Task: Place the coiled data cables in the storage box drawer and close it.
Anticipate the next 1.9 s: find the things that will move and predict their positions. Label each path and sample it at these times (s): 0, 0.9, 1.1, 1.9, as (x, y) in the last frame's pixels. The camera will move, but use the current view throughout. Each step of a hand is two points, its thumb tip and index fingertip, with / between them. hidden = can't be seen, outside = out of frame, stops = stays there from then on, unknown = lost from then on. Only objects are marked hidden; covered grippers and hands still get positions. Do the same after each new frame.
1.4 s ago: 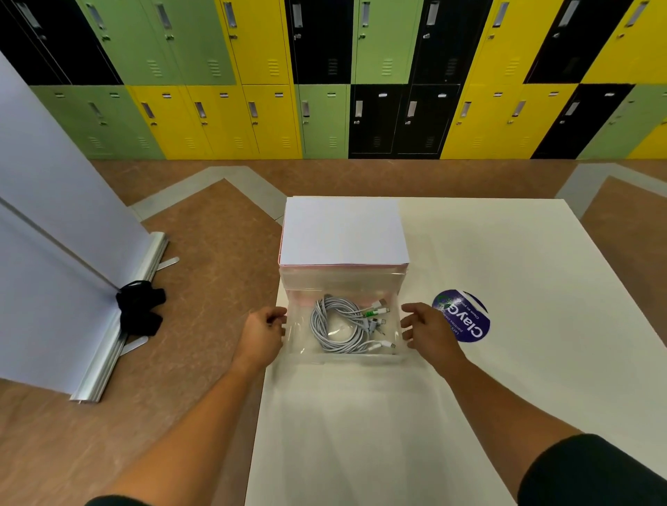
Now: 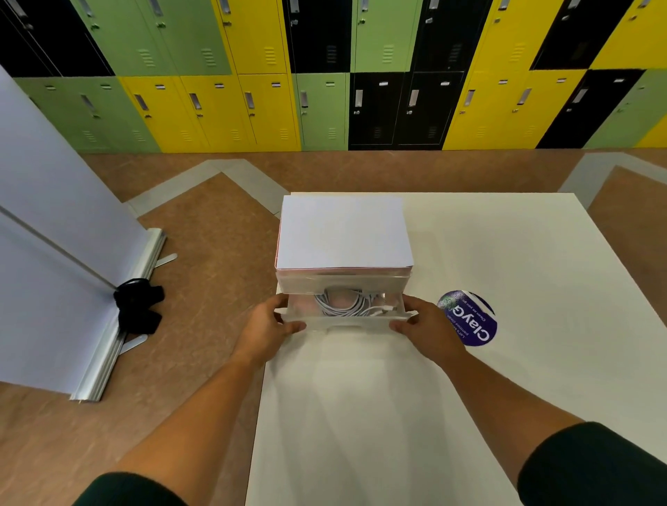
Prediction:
left hand: (304, 326)/(299, 302) (303, 301)/(292, 285) stops
right hand: (391, 325)/(389, 299) (389, 301)/(398, 283) stops

